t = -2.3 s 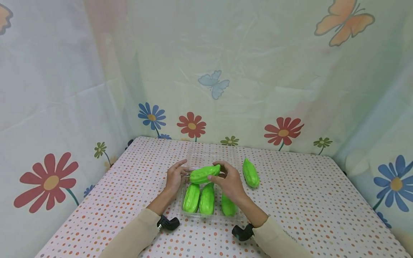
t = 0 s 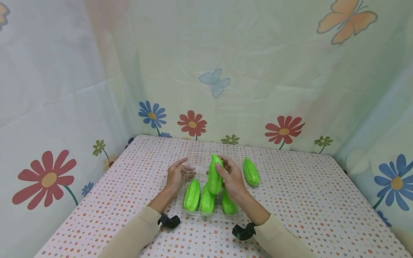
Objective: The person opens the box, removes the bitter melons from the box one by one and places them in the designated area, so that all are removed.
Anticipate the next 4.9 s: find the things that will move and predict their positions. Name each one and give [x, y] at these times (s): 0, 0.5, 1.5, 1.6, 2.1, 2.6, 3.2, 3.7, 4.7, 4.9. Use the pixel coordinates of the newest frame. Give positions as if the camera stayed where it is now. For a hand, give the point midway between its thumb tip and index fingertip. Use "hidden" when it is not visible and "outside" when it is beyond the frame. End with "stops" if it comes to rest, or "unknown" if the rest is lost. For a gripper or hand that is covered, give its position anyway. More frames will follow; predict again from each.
green bitter melon: [216, 175] [215, 176] [215, 178] [215, 178] [217, 179] [216, 177] [226, 169] [235, 162] [254, 156] [259, 156]
right hand: [225, 160] [224, 159] [217, 167] [217, 167] [217, 166] [216, 166] [227, 158] [237, 150] [257, 145] [261, 145]

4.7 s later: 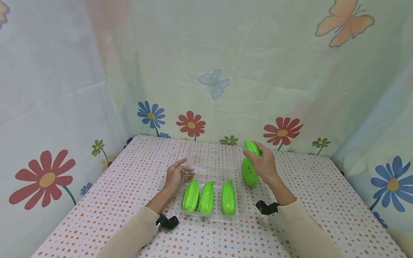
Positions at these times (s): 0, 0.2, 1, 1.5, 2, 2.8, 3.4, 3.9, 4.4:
green bitter melon: [253, 157] [257, 157] [268, 160] [270, 163] [267, 169] [262, 171] stops
right hand: [256, 146] [259, 146] [273, 146] [276, 150] [276, 156] [272, 161] [271, 162] [274, 160] [275, 155]

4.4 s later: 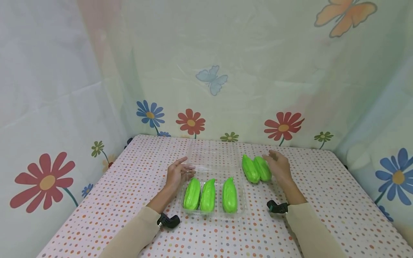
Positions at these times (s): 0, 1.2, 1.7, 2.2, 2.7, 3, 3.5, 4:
right hand: [277, 151] [257, 137] [245, 149] [237, 161] [233, 168] [232, 171] [229, 179] [228, 191]

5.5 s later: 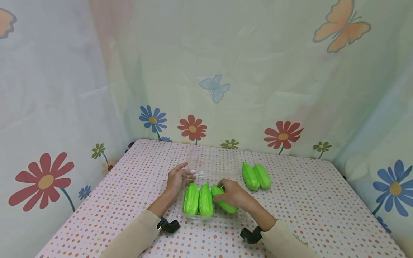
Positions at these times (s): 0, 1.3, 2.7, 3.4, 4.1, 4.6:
green bitter melon: [224, 199] [222, 192] [247, 178] [259, 174] [267, 173] [274, 168]
right hand: [224, 194] [222, 183] [249, 169] [264, 163] [272, 161] [280, 157]

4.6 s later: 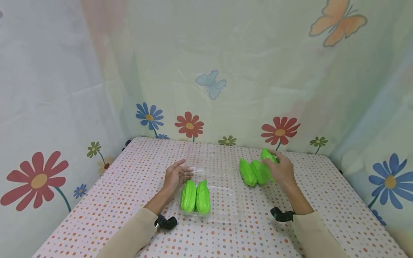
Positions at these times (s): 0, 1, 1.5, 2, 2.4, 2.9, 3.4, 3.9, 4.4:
right hand: [277, 154] [285, 153] [282, 160] [281, 162] [281, 163] [283, 162] [287, 158] [280, 151] [264, 143]

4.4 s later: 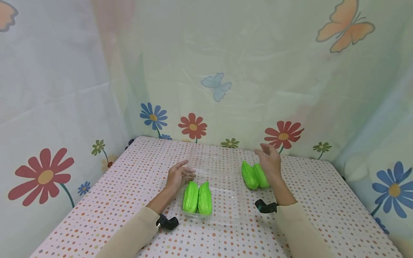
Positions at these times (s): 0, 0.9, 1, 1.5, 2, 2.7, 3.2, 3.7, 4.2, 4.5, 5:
green bitter melon: [205, 199] [205, 199] [205, 199] [205, 199] [205, 200] [207, 200] [210, 196] [214, 192] stops
right hand: [268, 146] [220, 161] [218, 166] [213, 181] [212, 188] [211, 194] [210, 188] [211, 185] stops

